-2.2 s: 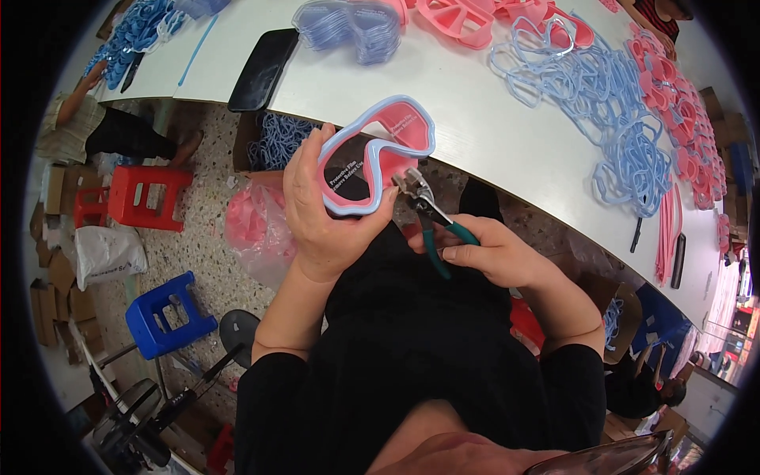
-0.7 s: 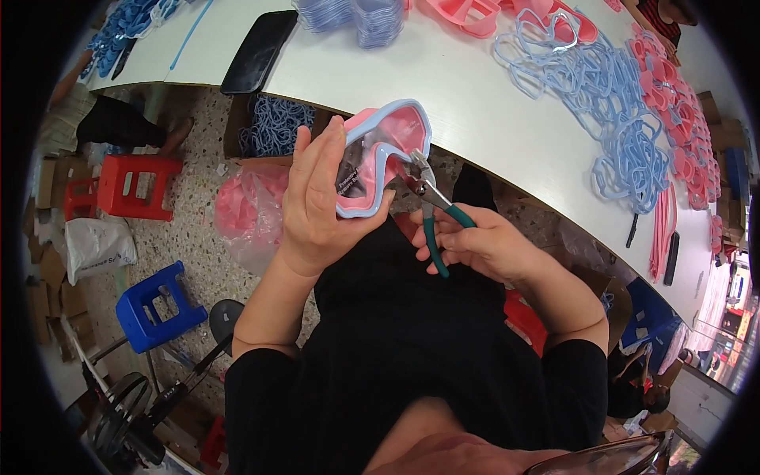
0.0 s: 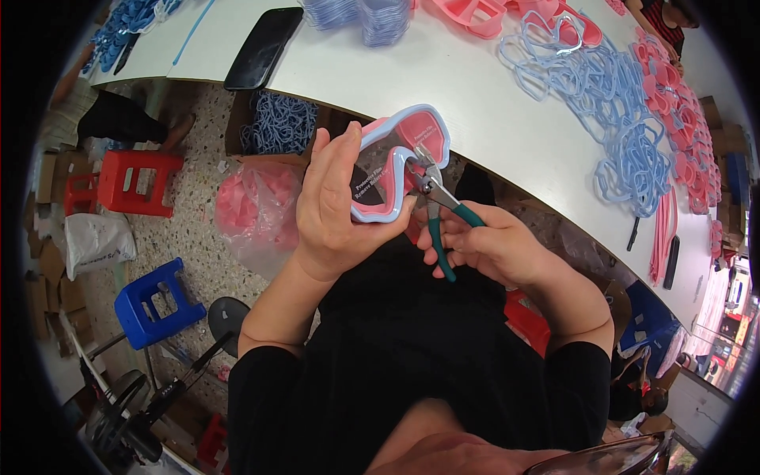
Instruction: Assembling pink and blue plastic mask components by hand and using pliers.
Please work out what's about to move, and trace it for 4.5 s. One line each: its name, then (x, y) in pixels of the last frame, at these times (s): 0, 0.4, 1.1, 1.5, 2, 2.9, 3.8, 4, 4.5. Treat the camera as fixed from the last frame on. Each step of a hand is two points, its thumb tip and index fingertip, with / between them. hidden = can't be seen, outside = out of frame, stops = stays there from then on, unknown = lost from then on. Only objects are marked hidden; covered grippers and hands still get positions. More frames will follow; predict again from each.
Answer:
assembled pink and blue diving mask: (395, 160) (392, 156) (388, 152) (392, 152) (399, 151) (389, 142) (411, 116) (410, 115) (416, 159)
green-handled pliers: (439, 202) (433, 199) (423, 199) (429, 207) (433, 214) (442, 192) (531, 136) (531, 134) (537, 148)
left hand: (397, 187)/(356, 133) (391, 189)/(353, 128) (389, 193)/(358, 126) (392, 193)/(367, 120) (397, 204)/(370, 120) (388, 191)/(345, 112) (398, 163)/(348, 92) (409, 171)/(347, 94) (426, 212)/(361, 143)
right hand: (454, 244)/(416, 213) (445, 236)/(412, 211) (440, 236)/(419, 212) (460, 242)/(430, 217) (469, 247)/(444, 216) (458, 234)/(426, 208) (525, 156)/(545, 131) (524, 155)/(546, 130) (431, 181)/(418, 161)

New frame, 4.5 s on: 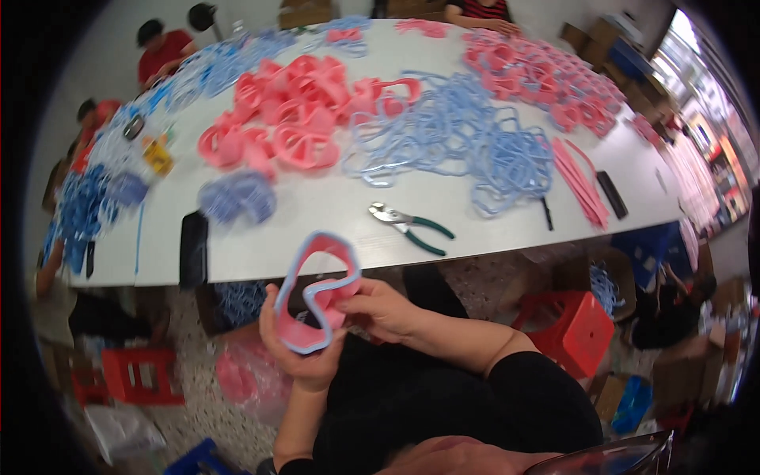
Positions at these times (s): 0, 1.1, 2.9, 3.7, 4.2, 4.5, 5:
pink silicone mask skirt: (305, 147) (305, 147) (366, 294) (358, 302) (340, 306) (341, 306) (347, 300)
light blue mask rim: hidden hidden hidden (443, 209) (345, 298) (354, 289) (353, 297)
left hand: (342, 324)/(272, 301) (338, 210)/(333, 196) (350, 302)/(349, 280) (353, 298)/(358, 281) (356, 306)/(353, 278) (354, 309)/(351, 281) (355, 301)/(358, 278)
right hand: (337, 300)/(325, 291) (492, 99)/(483, 95) (412, 277)/(410, 266) (478, 202)/(472, 196) (372, 283)/(366, 278) (380, 272)/(378, 262) (380, 282)/(374, 275)

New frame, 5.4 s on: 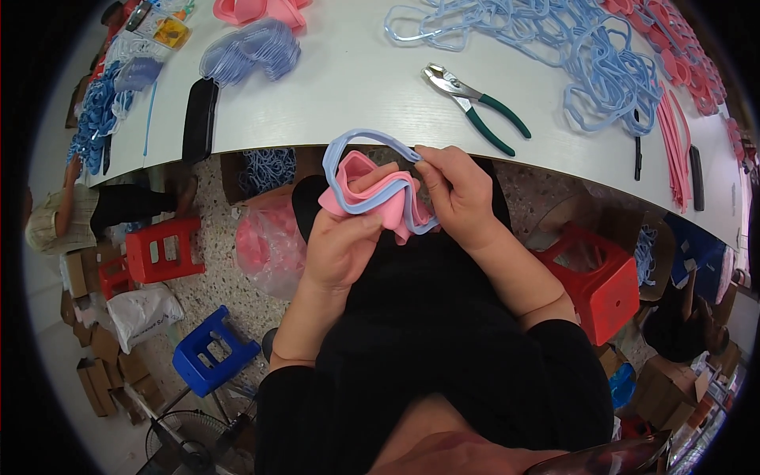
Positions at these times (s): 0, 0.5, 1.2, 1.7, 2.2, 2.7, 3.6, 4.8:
pink silicone mask skirt: (372, 197) (359, 198) (345, 212) (371, 224) (383, 223) (388, 227) (396, 230) (382, 227)
light blue mask rim: (378, 180) (380, 189) (369, 194) (387, 218) (397, 217) (401, 226) (400, 226) (385, 220)
left hand: (378, 212)/(390, 167) (394, 215)/(389, 174) (348, 218)/(371, 204) (336, 221)/(367, 234) (336, 209)/(365, 226) (351, 217)/(379, 232) (358, 182)/(357, 161) (359, 189)/(362, 170)
right hand: (418, 168)/(419, 151) (421, 169)/(421, 149) (402, 186)/(401, 178) (379, 193)/(367, 172) (400, 198)/(393, 175) (394, 182)/(381, 157) (391, 207)/(384, 156) (423, 227)/(395, 184)

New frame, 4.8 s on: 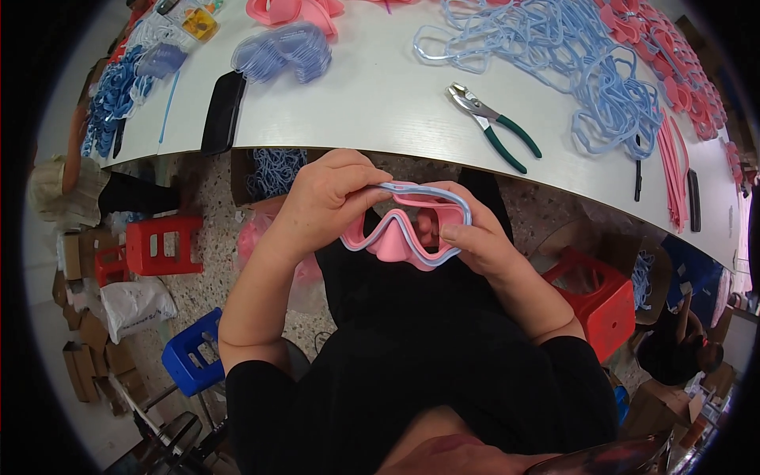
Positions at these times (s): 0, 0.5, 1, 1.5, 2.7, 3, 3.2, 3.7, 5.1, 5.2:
pink silicone mask skirt: (401, 230) (399, 231) (401, 232) (402, 244) (407, 238) (399, 224) (397, 227) (382, 213) (387, 205) (398, 211)
light blue mask rim: (405, 223) (402, 224) (406, 223) (407, 233) (409, 230) (400, 217) (399, 220) (380, 207) (386, 201) (397, 207)
left hand: (382, 193)/(387, 174) (381, 202)/(381, 184) (380, 204)/(378, 187) (382, 210)/(381, 195) (388, 212)/(393, 192) (386, 206)/(382, 188) (384, 206)/(382, 190) (361, 192)/(355, 178) (383, 242)/(351, 155) (393, 246)/(368, 160)
right hand: (441, 231)/(415, 192) (440, 210)/(414, 191) (447, 196)/(423, 180) (456, 205)/(437, 201) (458, 191)/(405, 185) (468, 171)/(418, 174) (447, 199)/(427, 179) (449, 209)/(423, 164) (432, 169)/(431, 160) (422, 187)/(421, 165)

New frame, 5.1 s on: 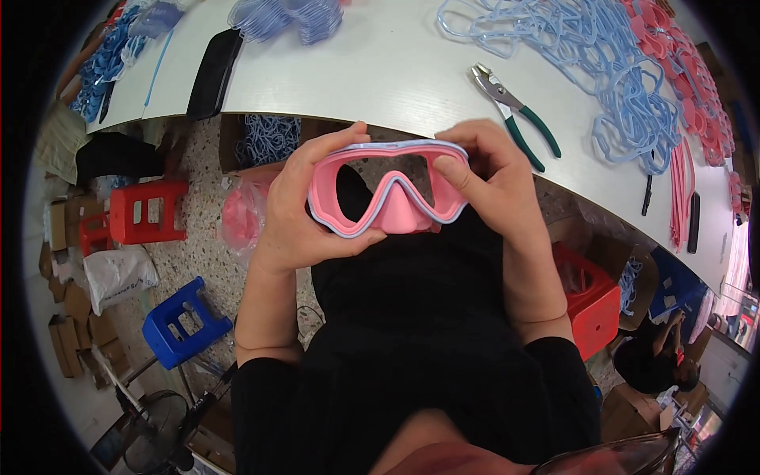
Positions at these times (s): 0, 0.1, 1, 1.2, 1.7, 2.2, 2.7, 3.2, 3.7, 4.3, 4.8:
pink silicone mask skirt: (388, 190) (401, 199) (367, 198) (347, 191) (348, 194) (323, 193) (349, 190) (363, 197) (364, 197) (364, 205) (361, 204)
light blue mask rim: (388, 185) (401, 194) (367, 193) (347, 185) (347, 188) (321, 187) (347, 185) (361, 192) (362, 192) (363, 200) (360, 199)
clear mask lens with printed film: hidden hidden hidden hidden (281, 4) (274, 2) (353, 184) (365, 193) (368, 194) (363, 200) (360, 199)
left hand: (380, 231)/(353, 130) (391, 236)/(374, 137) (360, 230)/(323, 147) (339, 224)/(300, 148) (347, 229)/(303, 153) (325, 225)/(277, 159) (356, 226)/(300, 142) (370, 231)/(317, 143) (374, 234)/(310, 142) (372, 238)/(318, 153) (362, 241)/(323, 188)
right hand: (443, 154)/(442, 144) (430, 173)/(432, 149) (411, 237)/(410, 212) (438, 200)/(437, 168) (304, 12)/outside (296, 12)/outside (414, 223)/(404, 177) (424, 230)/(414, 186) (428, 234)/(421, 189) (423, 237)/(418, 192) (416, 250)/(410, 188)

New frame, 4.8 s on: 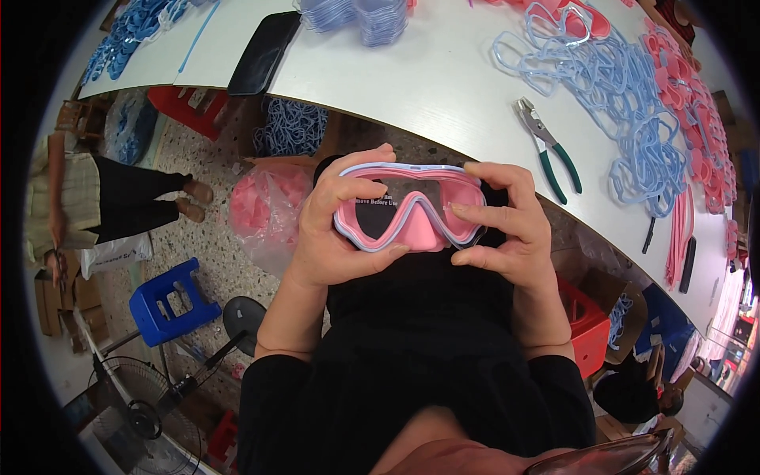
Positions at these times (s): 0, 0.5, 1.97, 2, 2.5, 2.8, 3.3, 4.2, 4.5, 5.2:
pink silicone mask skirt: (411, 209) (417, 217) (444, 262) (445, 262) (446, 222) (439, 220) (434, 232) (426, 200) (429, 213) (416, 216)
light blue mask rim: (411, 204) (417, 212) (438, 259) (439, 259) (452, 216) (446, 216) (441, 229) (425, 195) (429, 209) (417, 212)
clear mask lens with printed film: (412, 204) (418, 211) (441, 256) (443, 256) (453, 216) (447, 216) (443, 227) (429, 192) (431, 205) (418, 208)
left hand: (404, 244)/(383, 187) (409, 257)/(390, 198) (431, 300)/(459, 226) (432, 301)/(467, 215) (436, 258)/(453, 211) (424, 244)/(449, 186) (417, 267)/(449, 203) (369, 200)/(350, 171) (403, 203)/(383, 162) (398, 187)/(389, 158)
right hand: (452, 259)/(458, 201) (460, 255)/(463, 203) (454, 228)/(463, 225) (456, 228)/(464, 226) (479, 205)/(481, 210) (464, 201)/(474, 210) (454, 216)/(469, 225) (442, 181)/(461, 192) (442, 201)/(464, 207) (426, 199)/(450, 206)

